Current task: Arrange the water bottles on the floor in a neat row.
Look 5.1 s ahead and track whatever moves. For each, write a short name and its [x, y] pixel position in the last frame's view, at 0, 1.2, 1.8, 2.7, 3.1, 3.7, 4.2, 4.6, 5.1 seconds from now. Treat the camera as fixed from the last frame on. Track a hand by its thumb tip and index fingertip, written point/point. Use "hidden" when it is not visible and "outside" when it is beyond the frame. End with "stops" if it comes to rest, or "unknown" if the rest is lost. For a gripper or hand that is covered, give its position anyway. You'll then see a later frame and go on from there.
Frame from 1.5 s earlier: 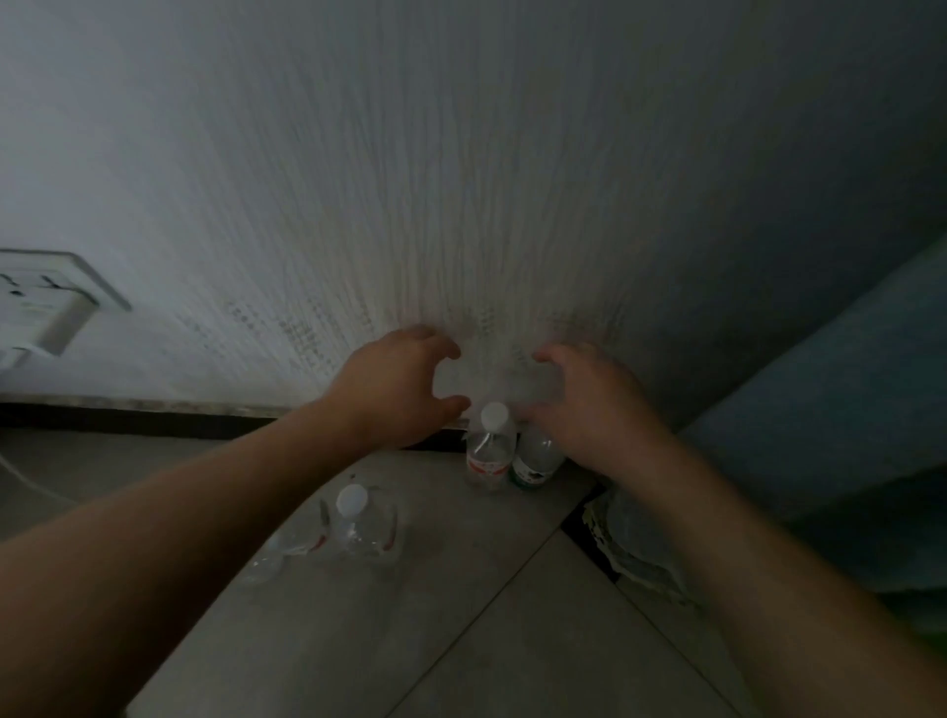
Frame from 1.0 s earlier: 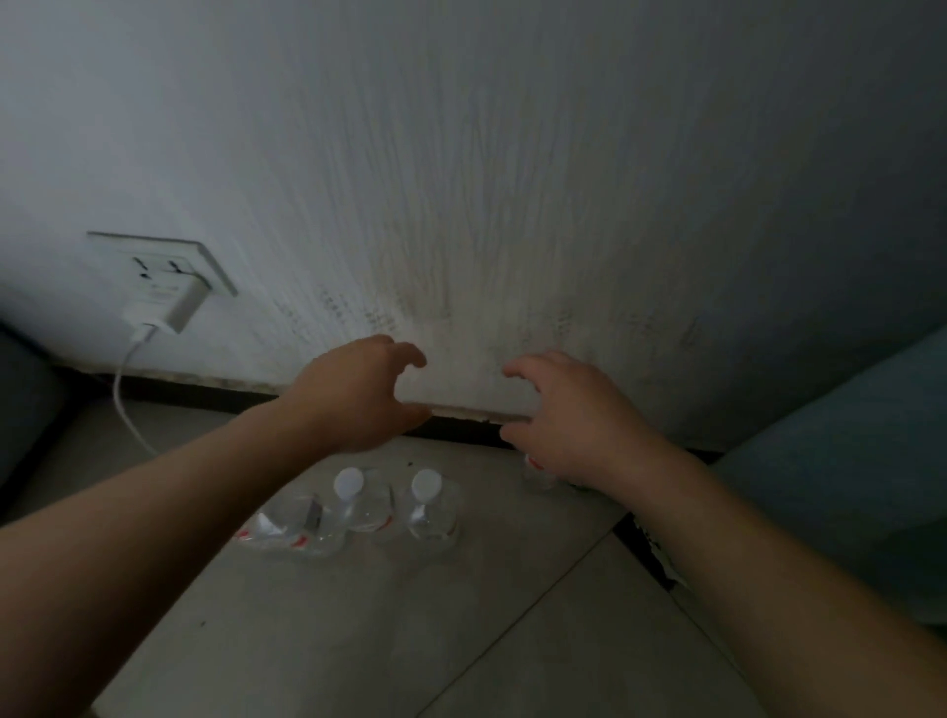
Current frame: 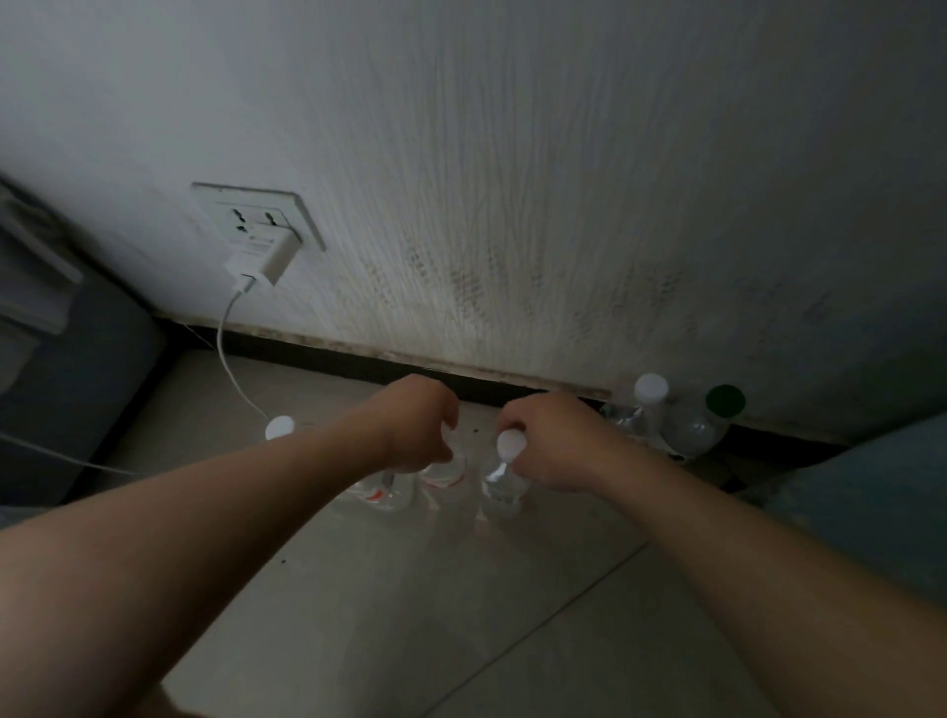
clear water bottle with white cap and red label: [506, 477] [556, 446] [557, 446] [557, 444] [560, 434] [574, 414] stops
clear water bottle with white cap and red label: [442, 465] [497, 441] [494, 443] [497, 436] [507, 426] [529, 411] [535, 406] stops
left hand: [452, 451]/[455, 419] [485, 409]/[517, 414] [517, 408]/[488, 398] [499, 418]/[509, 390] [510, 410]/[523, 382] [532, 388]/[550, 368] [536, 380]/[558, 360] stops
right hand: [512, 454]/[497, 435] [555, 428]/[575, 414] [561, 428]/[548, 397] [564, 425]/[550, 400] [568, 410]/[557, 390] [582, 391]/[577, 372] [586, 384]/[582, 370] stops

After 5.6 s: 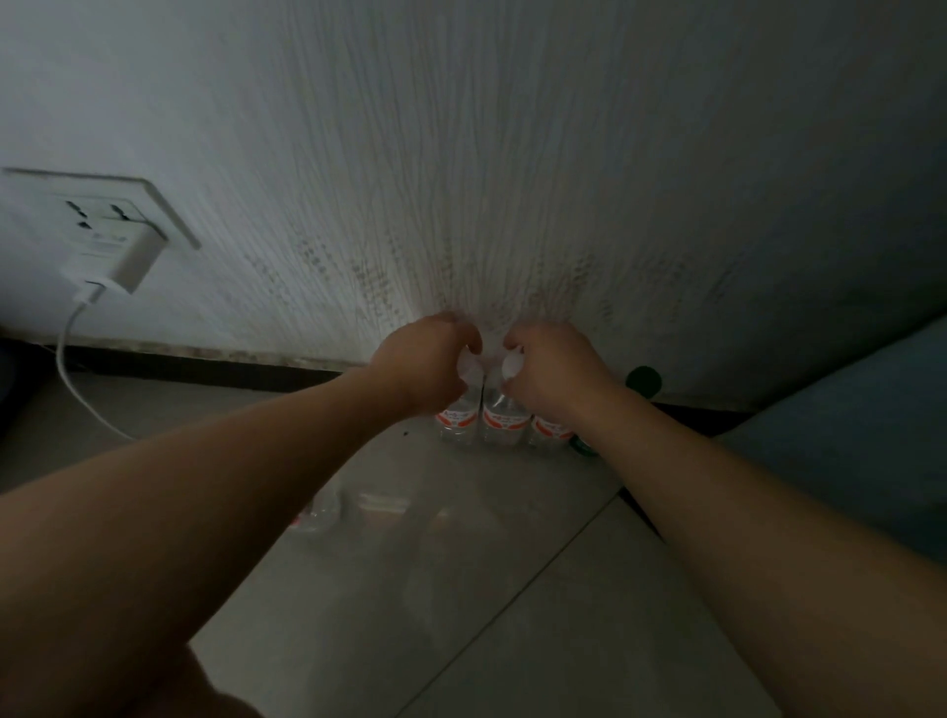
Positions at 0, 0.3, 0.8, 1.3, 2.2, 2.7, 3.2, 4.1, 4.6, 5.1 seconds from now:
clear water bottle with white cap and red label: [505, 406] [506, 407] [506, 407] [508, 406] [450, 406] stops
clear water bottle with white cap and red label: [459, 406] [460, 406] [460, 405] [460, 405] [426, 411] stops
clear water bottle with white cap and red label: [317, 509] [317, 509] [317, 509] [317, 509] [317, 509] [317, 509] [307, 488] [396, 407] [378, 415] [377, 419]
clear water bottle with white cap and red label: hidden hidden hidden hidden [185, 504] [185, 504] [181, 492] [267, 410] [273, 420] [282, 425]
left hand: [462, 375]/[477, 345] [455, 371]/[469, 352] [459, 374]/[472, 348] [468, 389]/[469, 329] [242, 410]/[255, 349] [185, 479]/[206, 428] [204, 459]/[214, 428] [285, 366]/[311, 365] [254, 392]/[303, 392] [301, 401]/[316, 357]
right hand: [501, 380]/[509, 353] [508, 377]/[509, 354] [511, 382]/[507, 353] [509, 366]/[511, 329] [363, 407]/[352, 334] [215, 481]/[195, 432] [235, 482]/[219, 461] [337, 375]/[346, 366] [315, 393]/[340, 380] [318, 403]/[316, 371]

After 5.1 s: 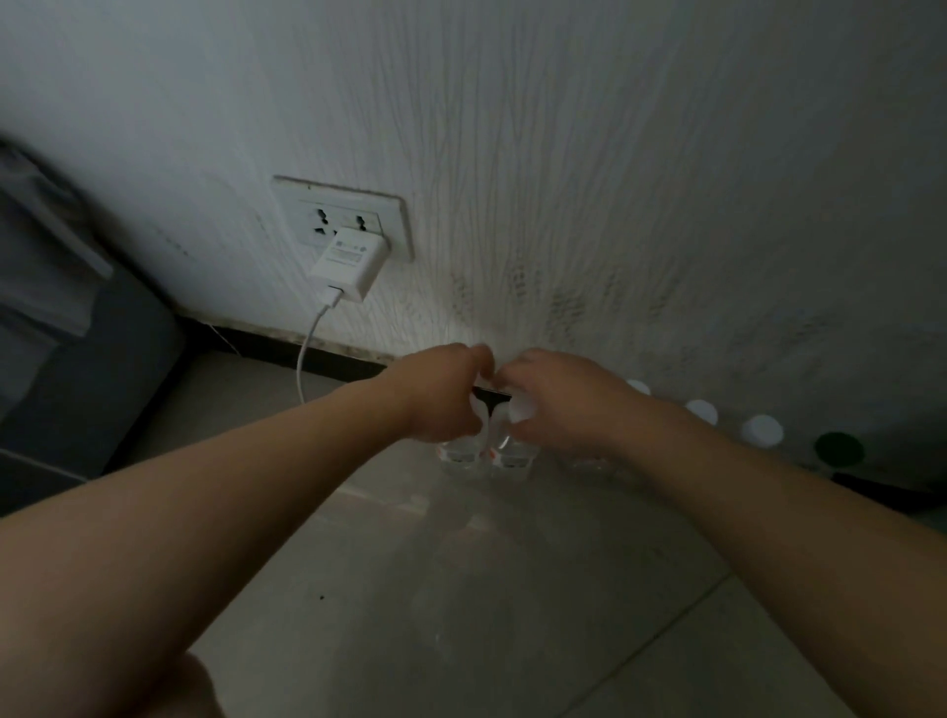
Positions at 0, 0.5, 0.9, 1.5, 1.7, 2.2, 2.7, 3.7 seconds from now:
clear water bottle with white cap and red label: [513, 440] [514, 438] [526, 423] [544, 422] [546, 424] [554, 421] stops
clear water bottle with white cap and red label: [463, 441] [465, 440] [471, 423] [488, 417] [499, 418] [515, 415] stops
left hand: [479, 418]/[492, 376] [490, 404]/[464, 391] [475, 393]/[471, 374] [489, 384]/[500, 360] [499, 387]/[509, 357] [515, 388]/[533, 360] [515, 385]/[536, 362] [514, 393]/[531, 352]
right hand: [502, 424]/[494, 391] [529, 418]/[497, 411] [531, 405]/[524, 390] [538, 397]/[550, 381] [545, 396]/[554, 381] [554, 387]/[563, 376] [554, 392]/[566, 383] [547, 395]/[562, 362]

